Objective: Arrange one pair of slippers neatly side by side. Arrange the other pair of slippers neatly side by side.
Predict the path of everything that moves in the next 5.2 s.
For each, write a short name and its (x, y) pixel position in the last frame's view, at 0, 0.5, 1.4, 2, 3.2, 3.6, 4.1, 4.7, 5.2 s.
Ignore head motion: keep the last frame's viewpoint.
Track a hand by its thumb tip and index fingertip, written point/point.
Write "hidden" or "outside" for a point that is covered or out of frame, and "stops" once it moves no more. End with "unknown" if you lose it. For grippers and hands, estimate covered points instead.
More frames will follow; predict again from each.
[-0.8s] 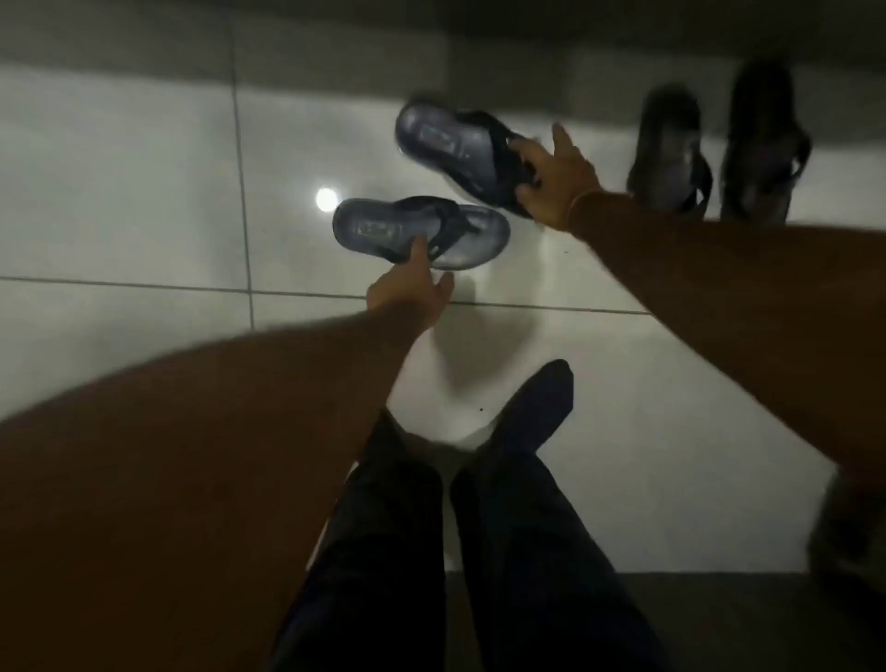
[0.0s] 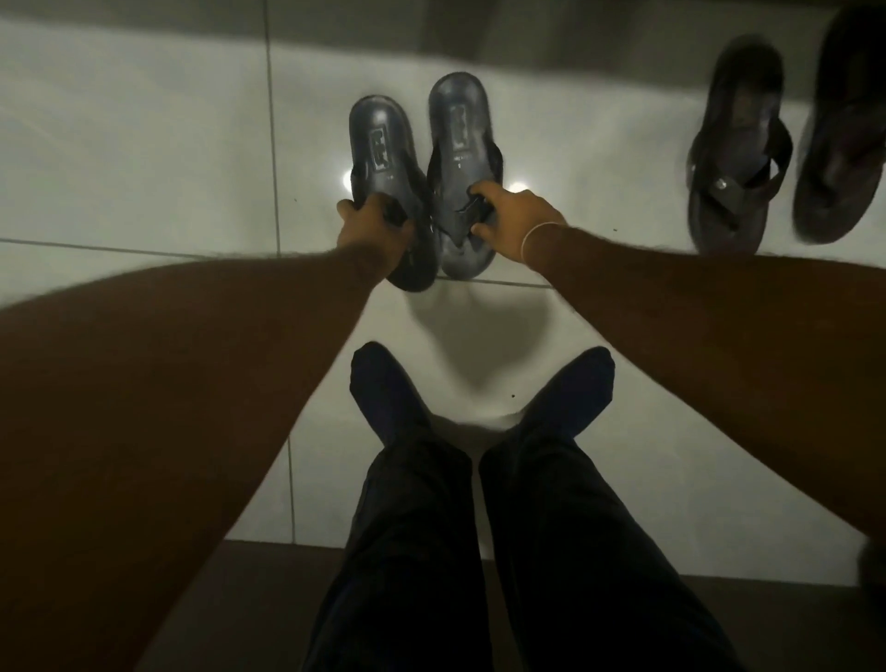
dark blue flip-flop: (392, 191) (378, 167) (379, 167) (382, 160) stops
dark brown flip-flop: (737, 150) (737, 150) (737, 150) (737, 150) (737, 150) (737, 150) (737, 187) (742, 204) (743, 200)
dark brown flip-flop: (844, 127) (844, 127) (844, 127) (844, 127) (844, 127) (844, 127) (821, 179) (813, 203) (817, 200)
left hand: (411, 227)/(394, 209) (403, 211)/(378, 191) (406, 214)/(382, 188) (435, 225)/(388, 164) outside/(850, 202) (793, 213)/(758, 146) (759, 246)/(750, 223) (754, 253)/(744, 235) (753, 246)/(750, 225)
right hand: (477, 229)/(476, 191) (462, 210)/(466, 195) (465, 203)/(468, 194) (486, 199)/(512, 139) outside outside (833, 240)/(829, 216) (827, 256)/(825, 244) (829, 250)/(828, 239)

